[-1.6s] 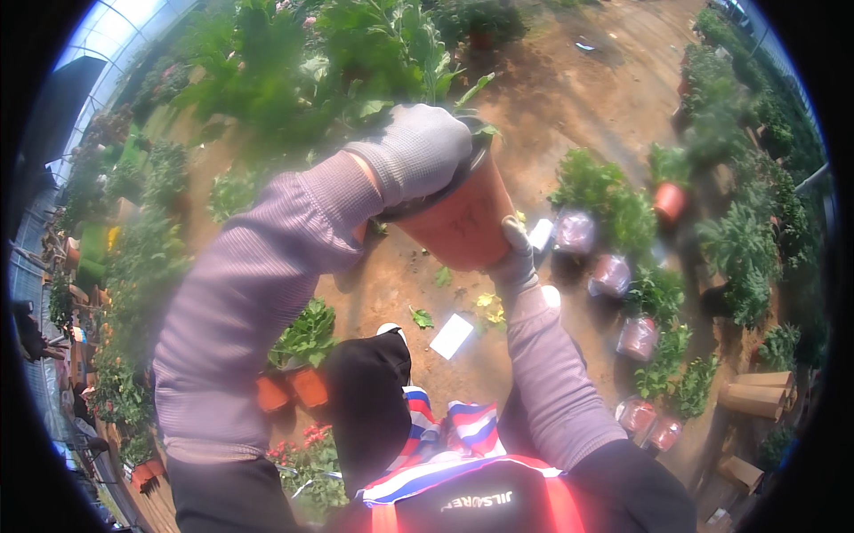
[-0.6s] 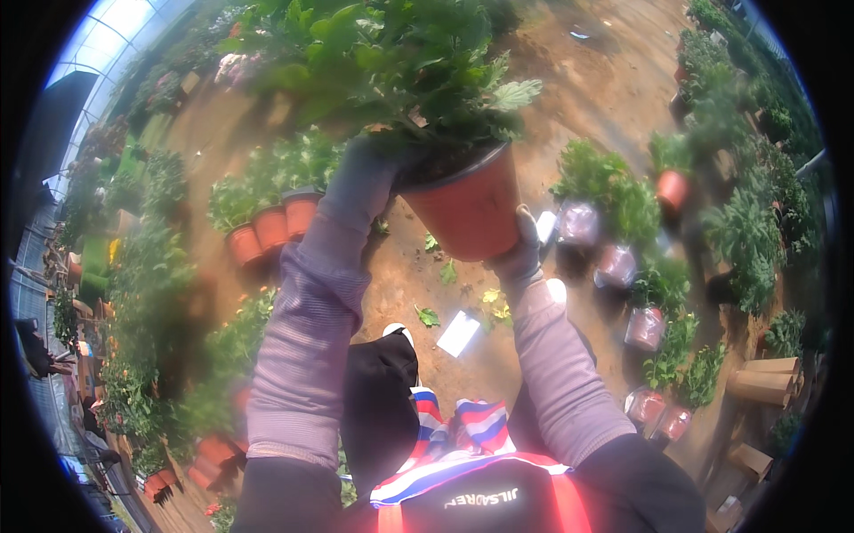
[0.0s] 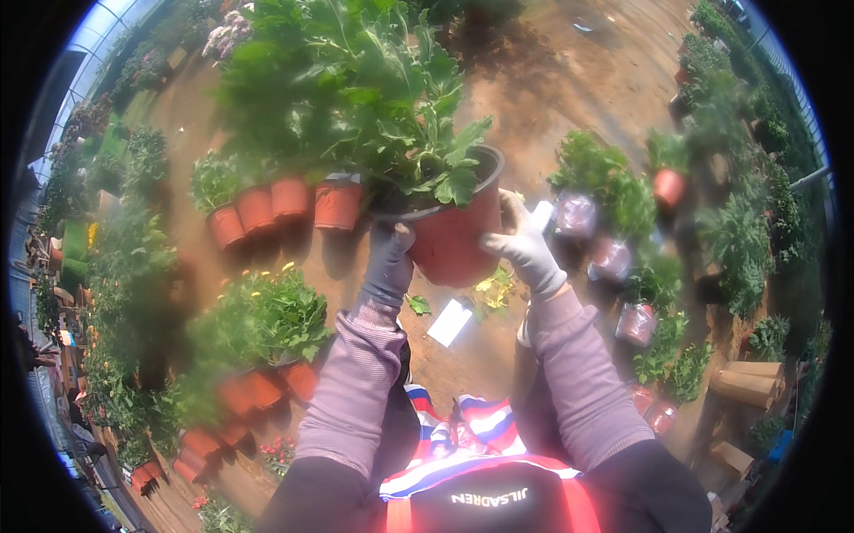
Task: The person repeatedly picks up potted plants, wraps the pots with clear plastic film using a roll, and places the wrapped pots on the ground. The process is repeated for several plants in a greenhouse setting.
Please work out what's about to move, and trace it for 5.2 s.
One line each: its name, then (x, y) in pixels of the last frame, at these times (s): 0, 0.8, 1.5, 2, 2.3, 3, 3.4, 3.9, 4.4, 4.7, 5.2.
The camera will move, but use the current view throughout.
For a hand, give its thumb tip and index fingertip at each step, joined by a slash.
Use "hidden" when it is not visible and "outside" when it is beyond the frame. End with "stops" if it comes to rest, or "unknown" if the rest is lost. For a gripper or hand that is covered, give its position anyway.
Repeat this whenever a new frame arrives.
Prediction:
leafy plant in orange pot: (447, 216) (460, 238) (468, 259) (476, 287) (486, 301) (502, 305) (471, 298) (476, 290) (474, 279) (477, 260) (467, 292)
left hand: (409, 229)/(415, 196) (430, 206)/(430, 203) (438, 211)/(443, 216) (455, 255)/(483, 234) (469, 267)/(491, 223) (485, 271)/(501, 220) (451, 250)/(477, 227) (448, 256)/(486, 231) (437, 246)/(473, 221) (416, 245)/(451, 224) (447, 266)/(464, 240)
right hand: (478, 238)/(485, 185) (466, 214)/(473, 212) (470, 231)/(476, 228) (450, 238)/(469, 223) (447, 258)/(474, 213) (465, 282)/(517, 169) (439, 270)/(452, 220) (445, 233)/(411, 228) (430, 221)/(417, 219) (461, 173)/(459, 160) (466, 238)/(438, 221)

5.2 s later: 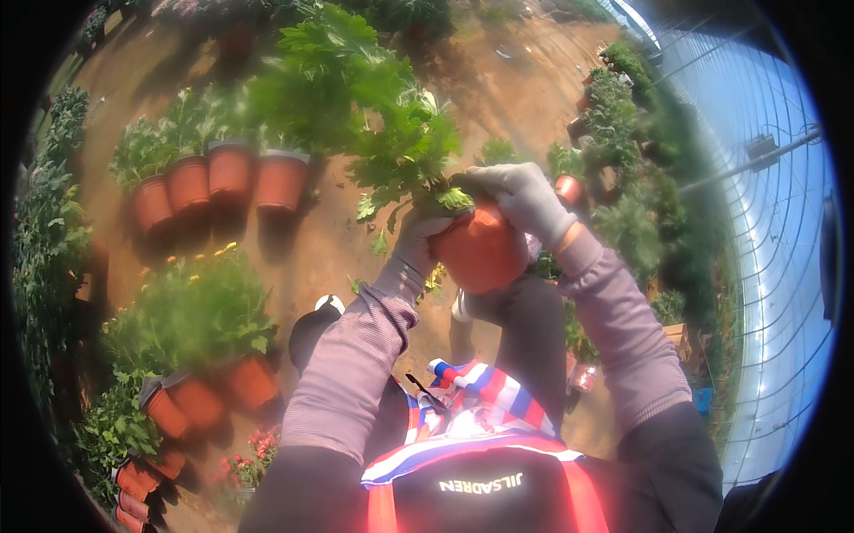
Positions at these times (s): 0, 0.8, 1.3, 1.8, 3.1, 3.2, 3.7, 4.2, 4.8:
roll of clear plastic film: (472, 202) (472, 202) (466, 203) (448, 230) (447, 260) (447, 256) (487, 140) (470, 122) (453, 117)
right hand: (487, 189)/(463, 176) (410, 278)/(411, 277) (466, 210)/(471, 203) (454, 242)/(449, 226) (451, 270)/(449, 264) (451, 265)/(448, 257) (486, 161)/(477, 145) (484, 163)/(484, 148) (475, 143)/(478, 129)

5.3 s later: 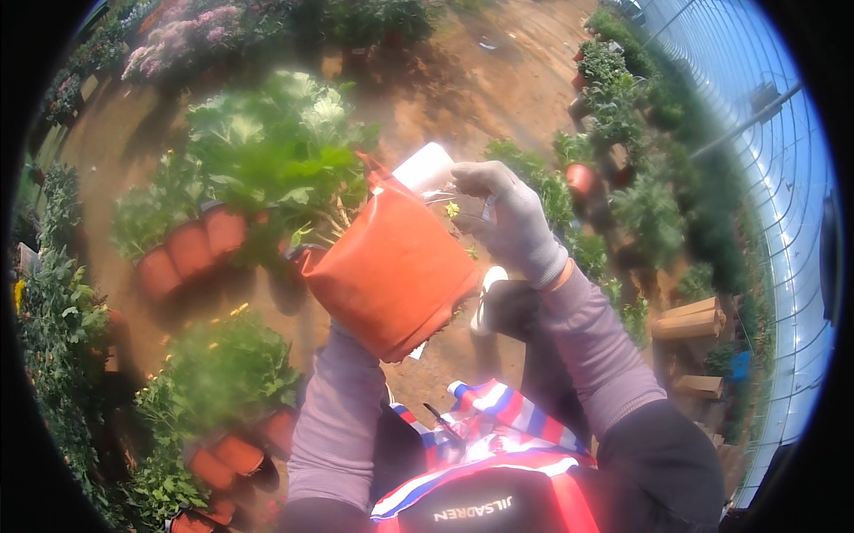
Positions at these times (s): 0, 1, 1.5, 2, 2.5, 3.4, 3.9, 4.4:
leafy plant in orange pot: hidden (403, 220) (406, 228) (421, 212) (400, 215) (445, 272) (413, 214) (402, 264)
roll of clear plastic film: (423, 169) (429, 315) (398, 295) (378, 299) (459, 349) (362, 220) (445, 352) (404, 230)
right hand: (465, 215)/(459, 187) (454, 245)/(452, 244) (390, 203)/(390, 198) (413, 284)/(430, 227) (459, 351)/(457, 320) (395, 259)/(383, 220) (463, 378)/(462, 351) (439, 235)/(444, 200)

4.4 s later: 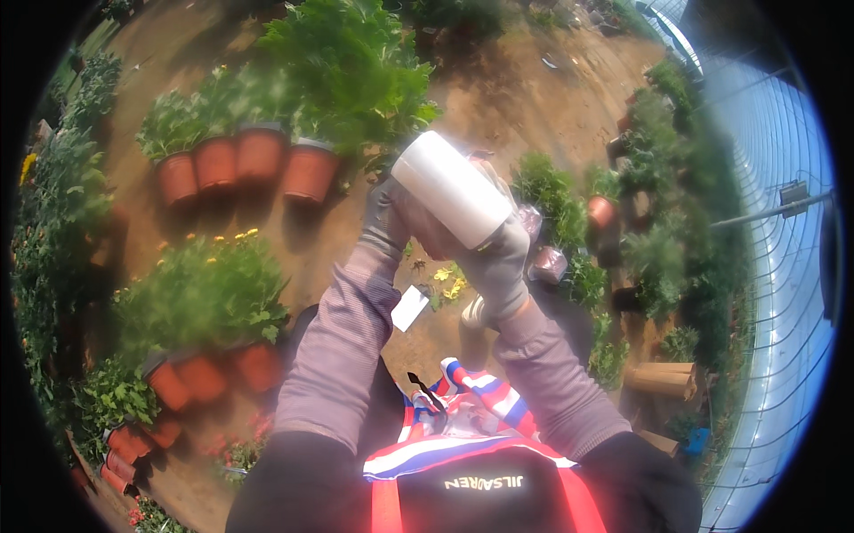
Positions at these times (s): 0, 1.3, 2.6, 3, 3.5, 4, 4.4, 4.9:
leafy plant in orange pot: (430, 227) (490, 251) (474, 172) (470, 214) (442, 156) (479, 188) (461, 194) (436, 156)
roll of clear plastic film: (451, 189) (445, 206) (543, 131) (465, 140) (451, 256) (559, 132) (546, 132) (458, 295)
left hand: (406, 174)/(424, 166) (477, 196)/(487, 180) (450, 189)/(440, 140) (470, 194)/(443, 157) (420, 148)/(431, 136) (463, 188)/(462, 154) (405, 187)/(456, 166) (401, 167)/(431, 141)
right hand: (482, 203)/(495, 173) (478, 199)/(473, 192) (539, 150)/(538, 130) (469, 173)/(476, 145) (455, 293)/(461, 263) (527, 183)/(529, 164) (555, 147)/(553, 119) (450, 292)/(457, 273)

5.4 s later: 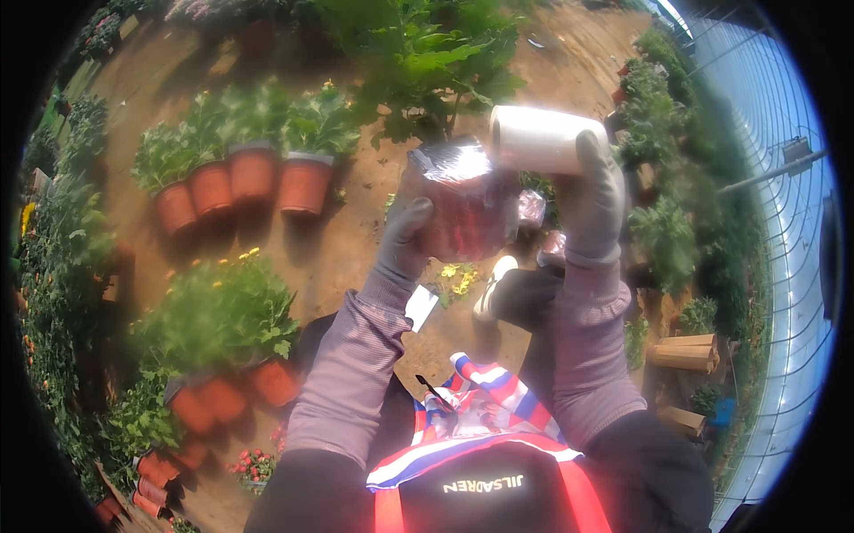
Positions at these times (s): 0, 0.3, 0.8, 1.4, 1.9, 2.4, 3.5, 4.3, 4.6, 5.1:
leafy plant in orange pot: (460, 193) (444, 182) (390, 191) (437, 226) (469, 239) (467, 234) (489, 215) (547, 179) (552, 180) (576, 180)
roll of clear plastic film: (547, 141) (568, 179) (478, 274) stops
left hand: (418, 189)/(439, 170) (421, 160)/(436, 148) (364, 170)/(380, 159) (409, 194)/(432, 186) (458, 181)/(480, 181) (448, 190)/(477, 192) (455, 207)/(479, 211) (522, 158)/(510, 129) (584, 125)/(567, 102) (459, 218)/(449, 175)
right hand: (550, 156)/(550, 130) (598, 199)/(583, 174) (468, 280)/(471, 279) (488, 168)/(475, 163) (502, 196)/(503, 166) (506, 184)/(498, 177) (518, 161)/(520, 159) (590, 183)/(540, 142) (572, 179)/(555, 156) (614, 193)/(576, 159)

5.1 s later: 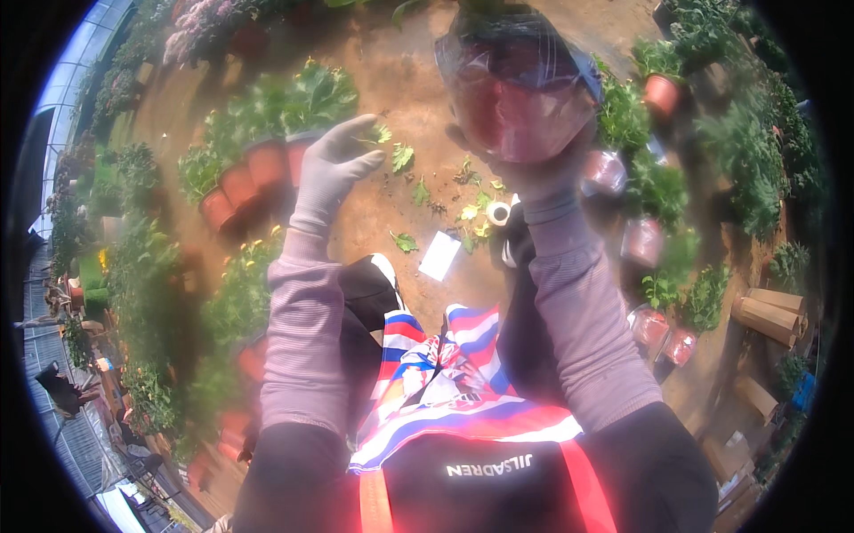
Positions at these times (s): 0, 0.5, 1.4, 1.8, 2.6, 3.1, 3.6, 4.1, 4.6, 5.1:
leafy plant in orange pot: (518, 87) (616, 128) (507, 110) (502, 104) (606, 201) (582, 340) (562, 361) (547, 367) (559, 370) (565, 366)
white paper label: (439, 255) (447, 258) (429, 187) (411, 120) (566, 148) (562, 312) (553, 343) (538, 347) (549, 353) (554, 357)
left hand: (385, 173)/(367, 130) (444, 268)/(430, 255) (435, 233)/(425, 227) (388, 140)/(378, 132) (331, 169)/(337, 155) (241, 210)/(241, 199) (226, 211)/(232, 203) (277, 215)/(267, 201) (280, 190)/(284, 183) (290, 190)/(296, 168)
right hand: (586, 92)/(514, 58) (641, 140)/(591, 109) (555, 122)/(508, 83) (575, 123)/(521, 90) (646, 239)/(630, 188) (600, 355)/(591, 342) (577, 377)/(570, 367) (560, 379)/(552, 373) (570, 372)/(566, 374) (586, 357)/(584, 361)

